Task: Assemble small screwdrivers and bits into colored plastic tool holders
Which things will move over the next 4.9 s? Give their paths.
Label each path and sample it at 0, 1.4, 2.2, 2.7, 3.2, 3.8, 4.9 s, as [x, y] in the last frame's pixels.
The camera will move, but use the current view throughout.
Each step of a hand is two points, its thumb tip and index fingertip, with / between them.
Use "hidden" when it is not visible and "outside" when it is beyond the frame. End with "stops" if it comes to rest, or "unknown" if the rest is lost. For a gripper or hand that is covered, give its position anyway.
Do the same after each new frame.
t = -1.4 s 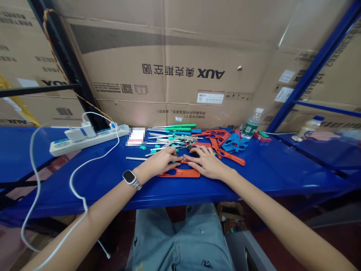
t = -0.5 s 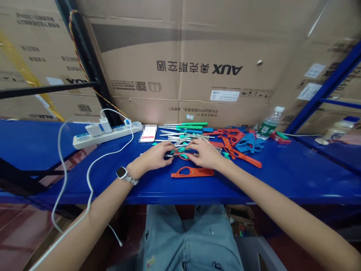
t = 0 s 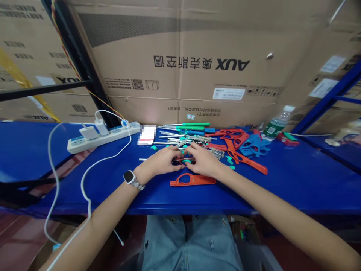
thin silver metal rod: [144, 160] [140, 172] [138, 173] hidden hidden hidden hidden
left hand: [183, 166]/[183, 161] [186, 167]/[181, 165] [185, 168]/[180, 168] [186, 169]/[179, 169] [186, 168]/[180, 169] [181, 162]/[182, 164] [179, 164]/[181, 164]
right hand: [187, 162]/[185, 156] [189, 165]/[191, 165] [189, 166]/[190, 167] [189, 167]/[190, 166] [191, 165]/[193, 166] [190, 164]/[190, 164] [190, 163]/[188, 164]

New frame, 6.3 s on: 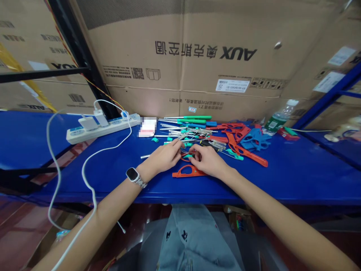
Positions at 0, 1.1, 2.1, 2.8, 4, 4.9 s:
orange plastic shell half with inner parts: [187, 159] [195, 158] [196, 161] [196, 162] [188, 161] [193, 166]
thin silver metal rod: [147, 157] [156, 156] [157, 154] [158, 153] [169, 152] [169, 153]
left hand: [181, 153]/[182, 151] [177, 156]/[179, 156] [175, 156]/[176, 156] [175, 155]/[174, 156] [176, 152]/[174, 153] [179, 154]/[176, 156]
right hand: [191, 159]/[188, 156] [184, 155]/[181, 155] [178, 158]/[183, 155] [176, 160]/[184, 155] [184, 151]/[178, 145] [183, 152]/[182, 155]

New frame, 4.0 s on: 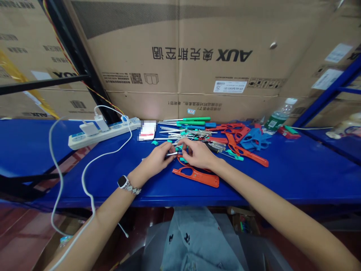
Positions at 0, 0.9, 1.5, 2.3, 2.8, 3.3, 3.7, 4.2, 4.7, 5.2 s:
empty orange plastic shell half: [197, 176] [196, 178] [193, 184] stops
orange plastic shell half with inner parts: [188, 163] [194, 168] [193, 170] [193, 170] [194, 169] [188, 162] stops
thin silver metal rod: [169, 154] [169, 156] [168, 156] [169, 156] [169, 156] [171, 156] [170, 156] [152, 155] stops
left hand: [176, 155]/[174, 155] [178, 156]/[176, 158] [178, 156]/[176, 158] [178, 154]/[176, 157] [179, 155]/[180, 157] [179, 155]/[184, 155] [180, 158]/[183, 158] [184, 158]/[188, 158] [180, 158]/[185, 156] [178, 157]/[183, 158]
right hand: [184, 153]/[178, 147] [183, 154]/[182, 157] [183, 155]/[179, 156] [185, 154]/[178, 156] [183, 157]/[180, 153] [182, 163]/[184, 159] [189, 162]/[184, 160] [195, 162]/[188, 161] [186, 158]/[186, 160] [186, 158]/[184, 160]

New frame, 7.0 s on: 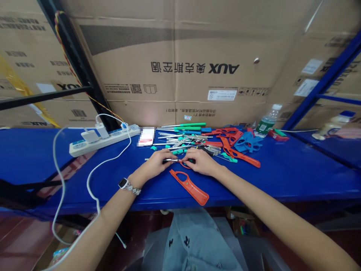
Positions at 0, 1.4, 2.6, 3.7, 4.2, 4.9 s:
orange plastic shell half with inner parts: [184, 163] [182, 161] [187, 161] [192, 162] [198, 161] [190, 163]
thin silver metal rod: [166, 160] [166, 157] [177, 157] [154, 160] stops
small green plastic piece: hidden hidden hidden [189, 161] [195, 149] [189, 154]
left hand: [173, 161]/[178, 159] [170, 158]/[176, 157] [183, 158]/[184, 159] [182, 159]/[183, 161] [183, 159]/[182, 161] [188, 152]/[182, 159]
right hand: [184, 162]/[182, 165] [179, 161]/[180, 160] [187, 159]/[184, 160] [192, 158]/[191, 159] [193, 147]/[195, 149] [189, 157]/[189, 157]

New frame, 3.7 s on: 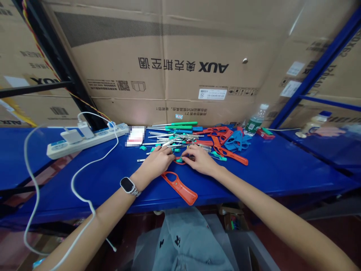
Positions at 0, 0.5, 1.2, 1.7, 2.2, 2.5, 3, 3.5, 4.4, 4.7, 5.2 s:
small green plastic piece: [179, 160] [186, 148] [179, 154] [181, 154] [181, 153] [182, 154] [181, 156] [181, 159] [183, 161] stops
left hand: [173, 158]/[174, 161] [173, 159]/[173, 161] [178, 151]/[172, 158] [179, 152]/[178, 151] [179, 156]/[178, 158] [180, 152]/[179, 154] [181, 155]/[185, 156] [176, 156]/[181, 159] [180, 158]/[182, 160] stops
right hand: [182, 158]/[182, 159] [183, 147]/[185, 149] [179, 157]/[179, 157] [181, 158]/[180, 154] [183, 156]/[180, 152] [183, 157]/[181, 156] [182, 156]/[185, 160] [188, 157]/[188, 159] [189, 158]/[186, 159] [189, 158]/[187, 160] [185, 160]/[186, 158]

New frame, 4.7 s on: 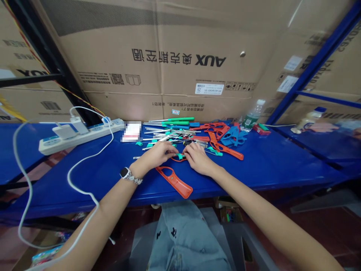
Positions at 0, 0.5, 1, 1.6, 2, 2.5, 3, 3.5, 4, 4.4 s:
right hand: [185, 153]/[183, 155] [181, 156]/[182, 154] [178, 158]/[180, 157] [181, 157]/[181, 156] [182, 154]/[179, 155] [181, 157]/[180, 156] [182, 153]/[181, 153] [182, 155]/[180, 156] stops

